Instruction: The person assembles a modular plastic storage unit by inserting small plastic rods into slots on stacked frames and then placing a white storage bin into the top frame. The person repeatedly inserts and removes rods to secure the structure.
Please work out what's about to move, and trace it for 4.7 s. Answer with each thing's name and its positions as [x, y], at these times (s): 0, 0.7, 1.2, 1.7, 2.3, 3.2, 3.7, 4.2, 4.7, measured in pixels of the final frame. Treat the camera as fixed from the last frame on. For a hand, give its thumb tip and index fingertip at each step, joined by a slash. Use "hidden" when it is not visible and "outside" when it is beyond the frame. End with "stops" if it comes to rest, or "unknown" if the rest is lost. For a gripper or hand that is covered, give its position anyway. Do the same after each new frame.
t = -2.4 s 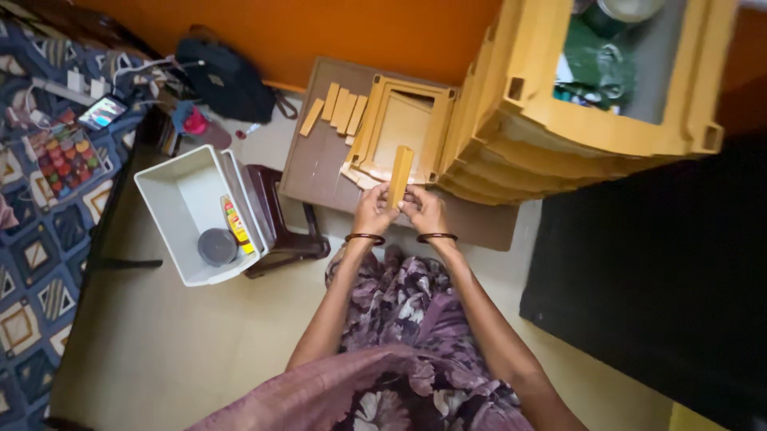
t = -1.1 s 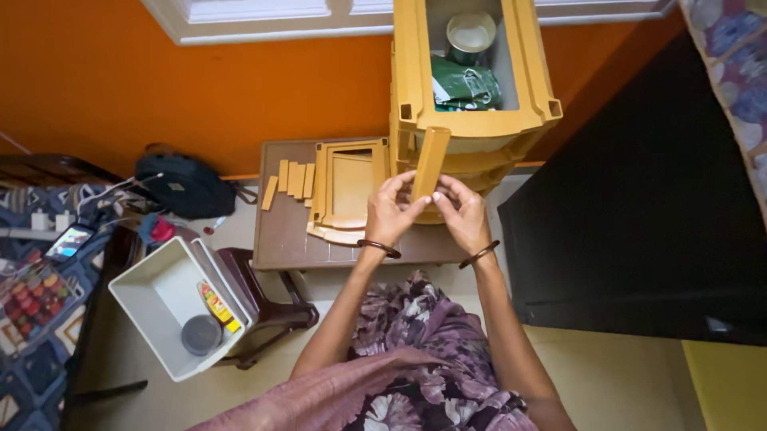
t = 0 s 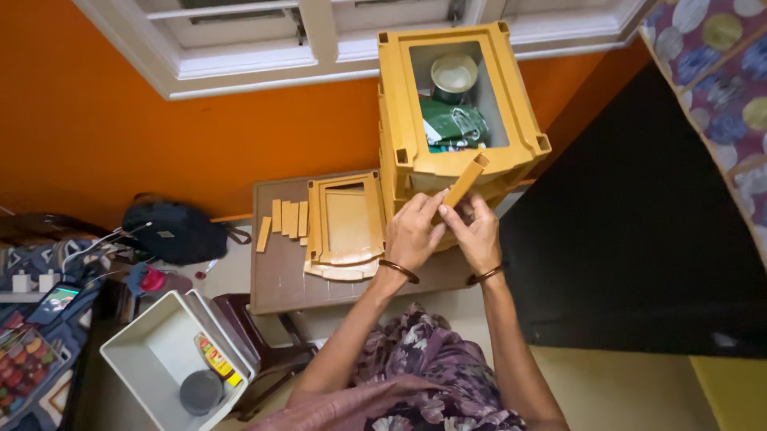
yellow plastic rod: [464, 183] [499, 28] outside outside outside outside outside stops
left hand: [442, 224]/[445, 188] [468, 78]/[464, 50] [419, 50]/[405, 26] [415, 62]/[390, 28] [417, 64]/[392, 28] [416, 66]/[393, 31] stops
right hand: [443, 208]/[452, 191] [478, 61]/[482, 46] outside outside outside outside outside outside outside

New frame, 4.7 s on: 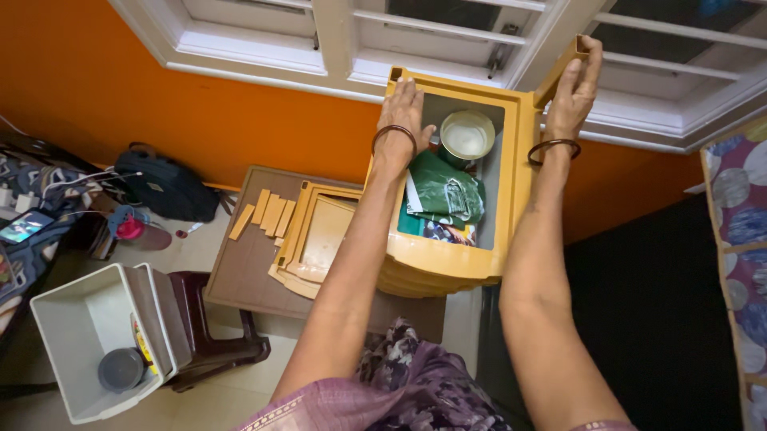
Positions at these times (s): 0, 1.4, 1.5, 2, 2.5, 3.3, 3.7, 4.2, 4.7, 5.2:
yellow plastic rod: [557, 73] [552, 72] [552, 73] [552, 73] [552, 73] [551, 90] stops
left hand: [431, 129]/[418, 89] [429, 128]/[417, 89] [429, 128]/[417, 89] [428, 129]/[417, 90] [428, 129]/[417, 90] [431, 137]/[421, 99] [407, 198]/[390, 158] [376, 247]/[359, 211] [299, 275]/[299, 250] [242, 299]/[243, 284]
right hand: [576, 60]/[585, 39] [581, 43]/[580, 26] [583, 45]/[580, 26] [582, 47]/[580, 28] [585, 48]/[587, 29] [523, 214]/[541, 190] [498, 224]/[515, 198] [390, 260]/[385, 241] [291, 285]/[281, 274] [230, 302]/[222, 293]

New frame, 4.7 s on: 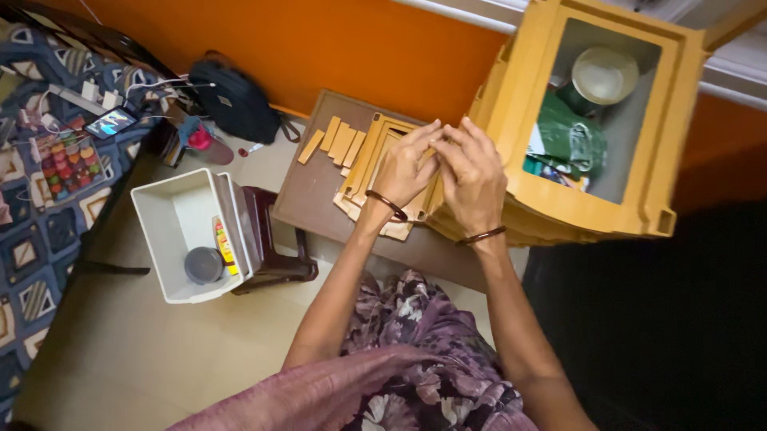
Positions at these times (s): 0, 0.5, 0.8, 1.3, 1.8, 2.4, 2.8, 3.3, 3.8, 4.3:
yellow plastic rod: [310, 146] [310, 146] [310, 146] [310, 146] [310, 150] [327, 194] [342, 183] [357, 159] [350, 145] [382, 91]
left hand: [437, 155]/[441, 129] [355, 183]/[357, 169] [333, 194]/[333, 185] [315, 183]/[312, 177] [299, 151]/[298, 150] [327, 203]/[319, 200] [343, 198]/[335, 186] [359, 185]/[347, 164] [348, 186]/[335, 158] [374, 154]/[357, 117]
right hand: [443, 155]/[438, 140] [353, 178]/[347, 168] [332, 189]/[325, 181] [327, 190]/[321, 177] [337, 192]/[335, 180] [339, 192]/[338, 179] [343, 192]/[346, 180] [356, 178]/[361, 163] [356, 175]/[360, 153] [385, 138]/[383, 111]

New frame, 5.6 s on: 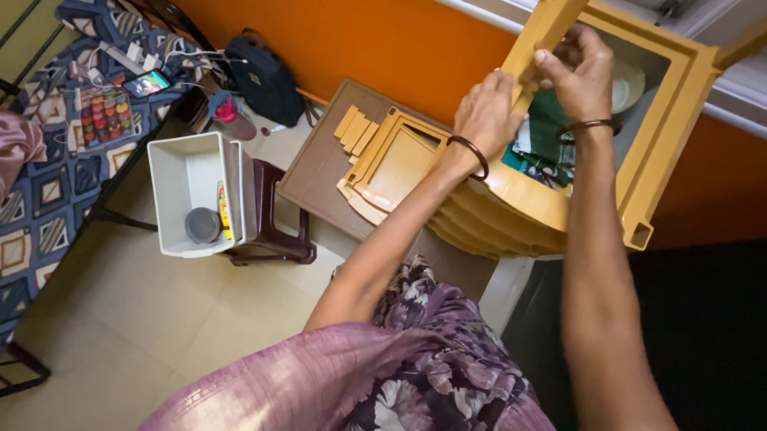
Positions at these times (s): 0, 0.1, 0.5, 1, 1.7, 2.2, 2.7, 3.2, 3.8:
yellow plastic rod: [555, 32] [575, 16] outside outside outside outside outside outside outside
left hand: [524, 116]/[507, 72] [529, 116]/[511, 67] [535, 118]/[512, 66] [536, 121]/[513, 68] [537, 124]/[514, 72] stops
right hand: [540, 55]/[556, 27] [558, 37]/[579, 7] outside outside outside outside outside outside outside

